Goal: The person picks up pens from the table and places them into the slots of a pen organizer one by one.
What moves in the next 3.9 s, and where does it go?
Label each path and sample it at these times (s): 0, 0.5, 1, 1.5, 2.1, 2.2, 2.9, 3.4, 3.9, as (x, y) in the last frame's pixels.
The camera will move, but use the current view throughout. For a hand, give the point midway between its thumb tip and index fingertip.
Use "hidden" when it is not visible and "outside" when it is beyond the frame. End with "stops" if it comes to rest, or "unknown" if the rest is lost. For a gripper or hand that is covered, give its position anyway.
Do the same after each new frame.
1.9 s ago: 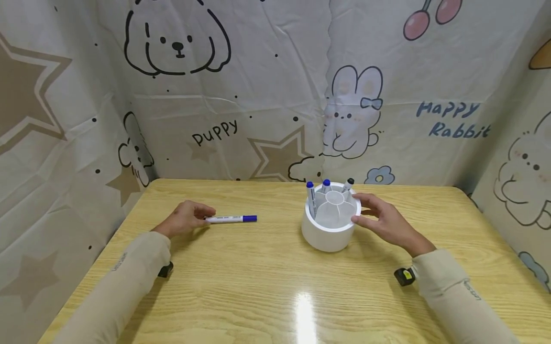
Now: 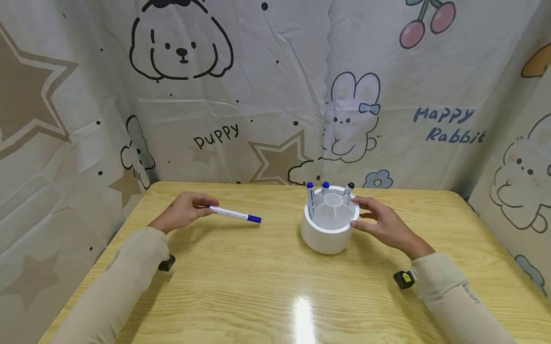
white marker with blue cap: (234, 214) (244, 209) (248, 208) (252, 205) (267, 207) (269, 206) (289, 202) (300, 206) (306, 210)
left hand: (217, 206) (225, 199) (229, 195) (234, 191) (250, 190) (251, 190) (271, 186) (284, 190) (294, 194)

